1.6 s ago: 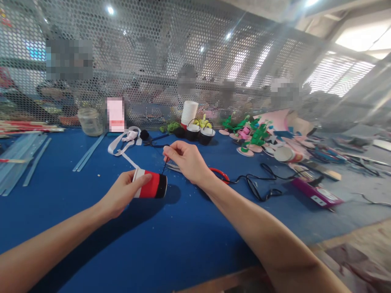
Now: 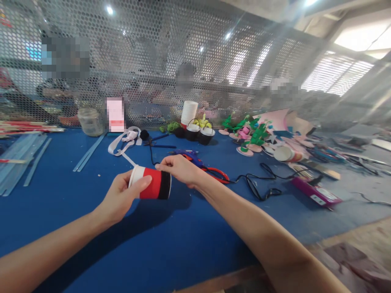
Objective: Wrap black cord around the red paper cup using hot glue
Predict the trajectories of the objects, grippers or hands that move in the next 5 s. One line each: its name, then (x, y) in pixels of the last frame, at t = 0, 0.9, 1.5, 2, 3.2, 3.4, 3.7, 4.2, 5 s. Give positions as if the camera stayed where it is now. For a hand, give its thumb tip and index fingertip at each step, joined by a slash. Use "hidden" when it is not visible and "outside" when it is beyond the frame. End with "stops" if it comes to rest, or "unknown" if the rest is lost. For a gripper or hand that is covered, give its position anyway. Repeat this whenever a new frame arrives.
red paper cup: (151, 183) (142, 176) (148, 185) (150, 189) (144, 186) stops
black cord: (161, 173) (149, 163) (153, 167) (149, 167) (145, 167) stops
blue hot glue gun: (190, 155) (190, 155) (190, 155) (190, 155) (187, 163) (182, 171) (181, 186) (178, 189) (177, 193)
left hand: (154, 178)/(152, 180) (146, 163)/(146, 169) (152, 170)/(157, 176) (159, 182)/(156, 188) (153, 178)/(142, 187) (150, 176)/(144, 185) (149, 174)/(146, 181) stops
right hand: (155, 165)/(162, 174) (155, 170)/(161, 175) (161, 187)/(170, 190) (166, 182)/(156, 168) (185, 176)/(184, 176) (181, 185)/(178, 184) (178, 194)/(182, 198) (178, 195)/(181, 199) (180, 198)/(183, 203)

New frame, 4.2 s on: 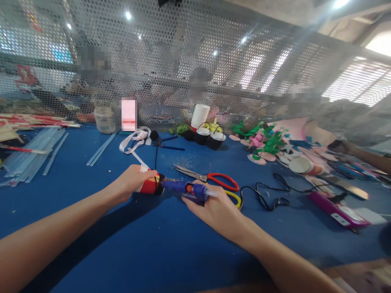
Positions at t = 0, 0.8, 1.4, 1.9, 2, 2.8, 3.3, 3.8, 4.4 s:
blue hot glue gun: (189, 190) (189, 193) (192, 184) (191, 187) (192, 189) (194, 181) (194, 179) (191, 189) (189, 192)
right hand: (187, 196)/(189, 200) (188, 200)/(192, 205) (190, 192)/(190, 196) (191, 193)/(192, 198) (191, 195)/(191, 199) (190, 189)/(195, 198) (191, 189)/(196, 197) (192, 196)/(194, 201) (191, 199)/(193, 205)

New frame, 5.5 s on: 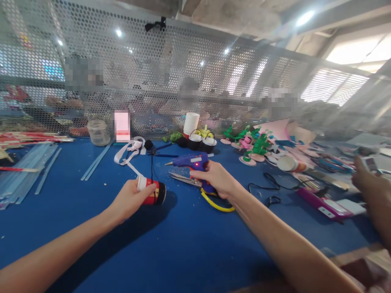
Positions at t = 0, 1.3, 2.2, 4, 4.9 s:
red paper cup: (152, 192) (153, 190) (160, 193) (151, 188) (150, 190)
black cord: (152, 173) (164, 173) (169, 177) (155, 170) (154, 172)
left hand: (158, 184)/(149, 194) (159, 182)/(157, 187) (165, 190)/(161, 196) (153, 176)/(159, 176) (156, 179)/(159, 181)
right hand: (189, 171)/(193, 172) (161, 163)/(165, 167) (164, 162)/(169, 167) (167, 160)/(171, 172) (164, 193)/(166, 194)

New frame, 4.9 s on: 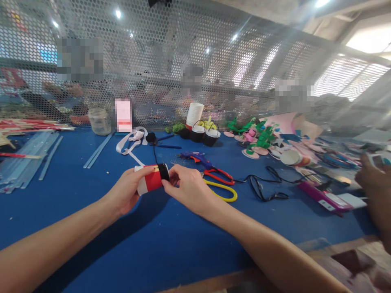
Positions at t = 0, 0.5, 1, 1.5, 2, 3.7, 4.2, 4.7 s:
red paper cup: (152, 178) (152, 179) (158, 178) (155, 181) (158, 189) (155, 188) (155, 188) hidden
blue hot glue gun: (196, 158) (196, 158) (196, 158) (196, 158) (196, 158) (197, 180) (195, 188) (196, 183)
left hand: (158, 168)/(161, 170) (157, 168)/(160, 171) (166, 177)/(168, 173) (164, 173)/(165, 179) (167, 178)/(166, 186) (163, 174)/(162, 186) (163, 175)/(164, 185) unknown
right hand: (166, 182)/(168, 182) (168, 183)/(168, 183) (170, 168)/(175, 175) (174, 178)/(176, 184) (170, 176)/(157, 171) (194, 192)/(200, 199) stops

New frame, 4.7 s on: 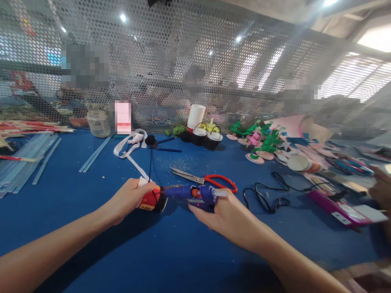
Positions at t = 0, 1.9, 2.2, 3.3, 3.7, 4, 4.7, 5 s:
red paper cup: hidden (152, 199) (152, 198) (152, 198) (154, 198) (154, 198) (152, 193) (150, 191)
blue hot glue gun: (194, 195) (196, 194) (195, 196) (195, 200) (197, 189) (195, 187) (196, 175) (194, 178)
right hand: (193, 205)/(198, 212) (194, 206)/(202, 214) (195, 208)/(201, 215) (196, 210)/(203, 218) (193, 201)/(200, 208) (192, 198)/(197, 207) (192, 187)/(197, 193) (192, 190)/(197, 197)

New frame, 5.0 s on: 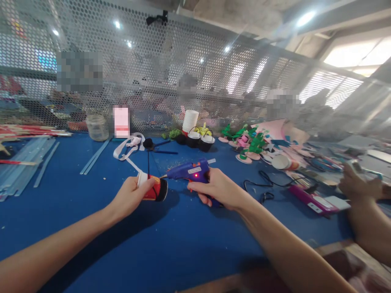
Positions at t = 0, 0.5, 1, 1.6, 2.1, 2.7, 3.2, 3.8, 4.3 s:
red paper cup: (152, 188) (152, 187) (152, 186) (153, 188) (155, 188) (155, 190) (160, 194) stops
black cord: (148, 168) (148, 168) (148, 167) (150, 168) (166, 171) (169, 172) (169, 175) (168, 177) (162, 170)
blue hot glue gun: (192, 172) (199, 172) (191, 153) (198, 160) stops
left hand: (156, 179)/(151, 193) (156, 179)/(151, 193) (155, 180)/(147, 193) (156, 182)/(150, 196) (160, 181)/(159, 188) (161, 181)/(160, 187) (167, 189)/(164, 195) (166, 193)/(165, 202) (162, 193)/(156, 205)
right hand: (190, 185)/(194, 191) (195, 184)/(198, 186) (191, 156)/(196, 162) unknown

